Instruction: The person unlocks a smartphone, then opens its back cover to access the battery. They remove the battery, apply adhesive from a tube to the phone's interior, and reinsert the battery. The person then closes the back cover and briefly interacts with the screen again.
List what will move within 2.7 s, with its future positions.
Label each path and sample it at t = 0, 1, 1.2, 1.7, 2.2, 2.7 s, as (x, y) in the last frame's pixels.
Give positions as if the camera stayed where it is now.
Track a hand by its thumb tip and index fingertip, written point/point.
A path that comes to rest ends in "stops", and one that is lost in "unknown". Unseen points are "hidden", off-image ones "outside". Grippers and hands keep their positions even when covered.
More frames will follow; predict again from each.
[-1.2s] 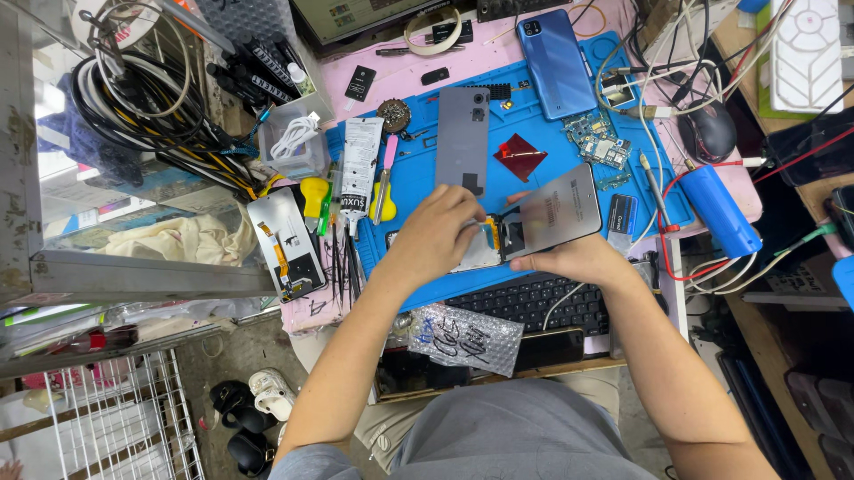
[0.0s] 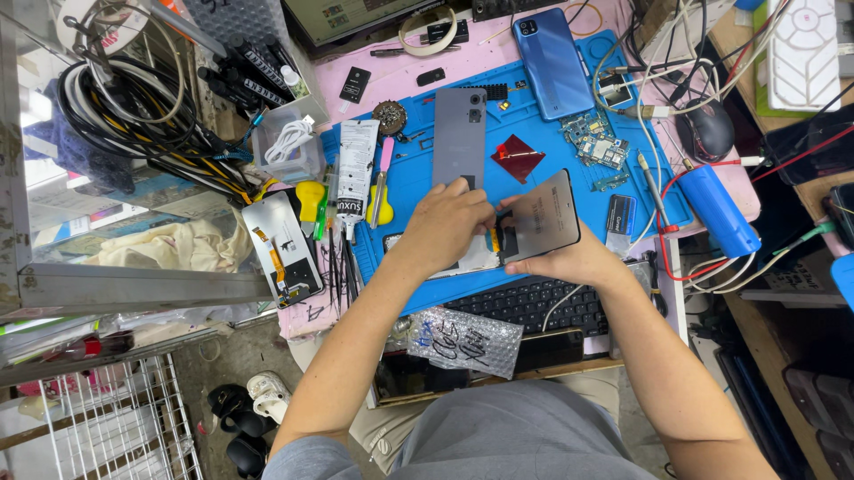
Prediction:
phone display panel with gray metallic back: (539, 219) (542, 223) (545, 222) (548, 222) (547, 223) (509, 228)
left hand: (483, 228)/(483, 230) (486, 238)/(484, 230) (482, 231)/(483, 230) (474, 239)/(475, 233) (410, 203)/(416, 195) (380, 166)/(390, 143)
right hand: (510, 276)/(507, 207) (509, 277)/(506, 208) (510, 277)/(507, 207) (508, 278)/(507, 208) (508, 275)/(507, 210) (490, 277)/(485, 204)

